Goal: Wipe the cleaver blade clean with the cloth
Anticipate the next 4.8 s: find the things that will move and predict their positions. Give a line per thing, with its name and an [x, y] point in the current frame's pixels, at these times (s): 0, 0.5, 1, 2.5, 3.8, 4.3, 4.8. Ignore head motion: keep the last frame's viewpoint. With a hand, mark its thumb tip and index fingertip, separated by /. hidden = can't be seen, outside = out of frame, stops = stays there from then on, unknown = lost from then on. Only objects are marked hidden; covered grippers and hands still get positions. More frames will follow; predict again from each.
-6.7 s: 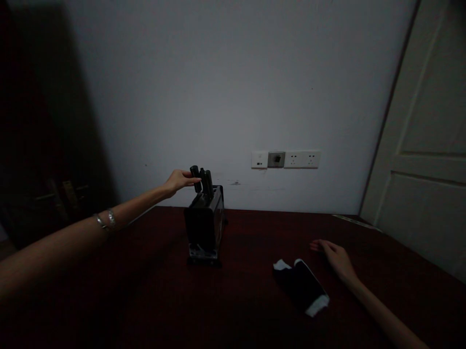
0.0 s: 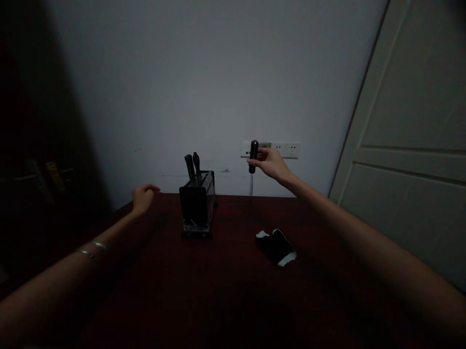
steel cleaver with black handle: [252, 173] [245, 181] [239, 195] [251, 197] [260, 190] [265, 205] [265, 214]
black cloth with white edging: [276, 247] [276, 247] [276, 247] [276, 247] [276, 247] [273, 249] [257, 188]
left hand: [151, 193]/[159, 191] [218, 177]/[224, 184] [236, 185]/[246, 208] [258, 224]/[258, 228] [264, 253]/[271, 245] [268, 248]/[278, 244] [250, 197]/[257, 192]
right hand: [247, 162]/[247, 155] [242, 176]/[242, 166] [243, 196]/[232, 186] [256, 191]/[243, 208] [270, 191]/[271, 202] [276, 209]/[280, 223] [271, 213]/[277, 228]

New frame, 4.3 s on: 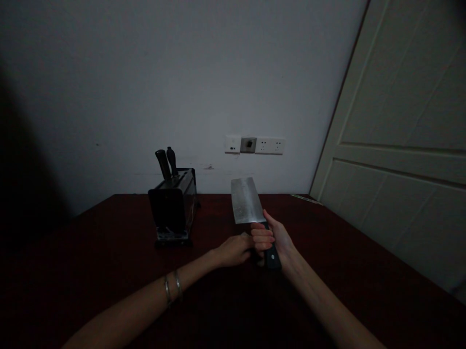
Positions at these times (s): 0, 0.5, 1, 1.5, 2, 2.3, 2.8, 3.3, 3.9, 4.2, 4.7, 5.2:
steel cleaver with black handle: [250, 208] [249, 218] [249, 212] [248, 208] [251, 210] [250, 208] [251, 214] [250, 216] [250, 209] [249, 215] [247, 217] [244, 217]
black cloth with white edging: [258, 256] [241, 189] [251, 209] [251, 206] [248, 199] [251, 206] [247, 196] [246, 196] [253, 203] [249, 197] [246, 197] [239, 192]
left hand: [253, 255]/[264, 249] [233, 199]/[241, 193] [253, 220]/[259, 210] [253, 224]/[258, 202] [257, 213]/[254, 192] [259, 221]/[257, 200] [258, 208]/[254, 190] [254, 205]/[253, 190] [260, 204]/[260, 196] [258, 204]/[255, 186] [255, 202]/[253, 186] [247, 198]/[246, 184]
right hand: [261, 212]/[265, 229] [257, 217]/[262, 233] [259, 217]/[265, 232] [260, 214]/[264, 232] [260, 214]/[264, 232] [261, 217]/[264, 231] [260, 214]/[265, 234] [260, 218]/[263, 236] [261, 216]/[265, 235] [259, 215]/[263, 236] [258, 218]/[262, 239] [256, 217]/[262, 241]

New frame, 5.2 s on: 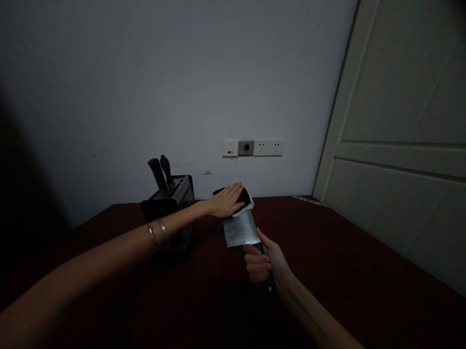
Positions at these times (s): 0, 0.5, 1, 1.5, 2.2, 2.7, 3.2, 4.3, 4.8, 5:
steel cleaver with black handle: [242, 227] [245, 224] [246, 223] [247, 225] [248, 225] [250, 220] [247, 226] [249, 219] [250, 224] [251, 224]
black cloth with white edging: [236, 200] [234, 198] [232, 197] [237, 202] [247, 204] [245, 212] [242, 198] [253, 215] [246, 201] [248, 205]
left hand: [245, 205]/[244, 189] [243, 204]/[243, 187] [240, 200]/[240, 185] [246, 212]/[248, 193] [250, 217]/[266, 210] [248, 217]/[259, 214] [257, 209]/[254, 191] [267, 232]/[270, 209] [261, 217]/[262, 197] [260, 220]/[263, 200]

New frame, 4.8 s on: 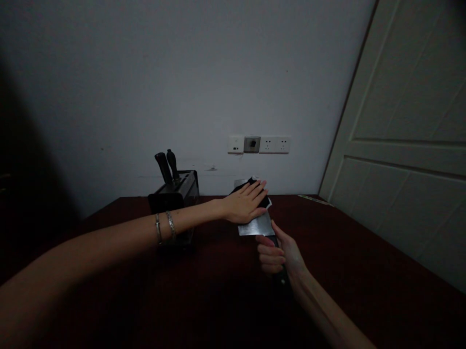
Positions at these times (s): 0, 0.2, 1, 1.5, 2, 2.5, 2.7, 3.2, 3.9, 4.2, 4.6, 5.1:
black cloth with white edging: [252, 197] [254, 201] [242, 189] [242, 189] [242, 190] [259, 217] [257, 221] [252, 215] [252, 217] [246, 209] [245, 210] [243, 195]
left hand: [267, 213]/[268, 193] [266, 217]/[270, 196] [257, 199]/[258, 183] unknown

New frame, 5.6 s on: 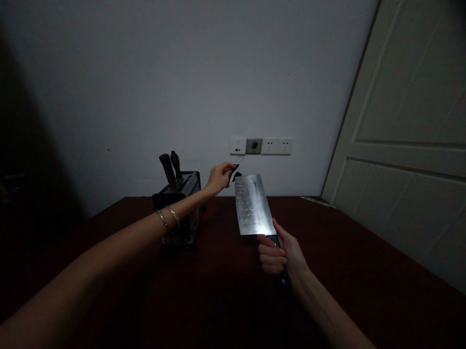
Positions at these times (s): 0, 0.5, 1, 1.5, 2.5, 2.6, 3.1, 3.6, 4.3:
steel cleaver with black handle: [255, 213] [265, 213] [264, 216] [256, 211] [253, 203] [253, 204] [244, 202] [237, 204] [236, 203]
black cloth with white edging: [232, 174] [236, 227] [229, 267] stops
left hand: [232, 170]/[236, 168] [238, 226]/[244, 220] [235, 222]/[239, 221] [230, 211]/[231, 205] [228, 211]/[235, 219] [229, 212]/[237, 221] [230, 218]/[243, 225] [232, 221]/[239, 228] [235, 218]/[246, 225]
right hand: [270, 219]/[277, 246] [275, 217]/[280, 239] [274, 219]/[273, 239] [265, 211]/[261, 233] [259, 202]/[247, 216] [258, 202]/[245, 216] [250, 203]/[236, 217] [240, 209]/[232, 225] [245, 211]/[230, 224]

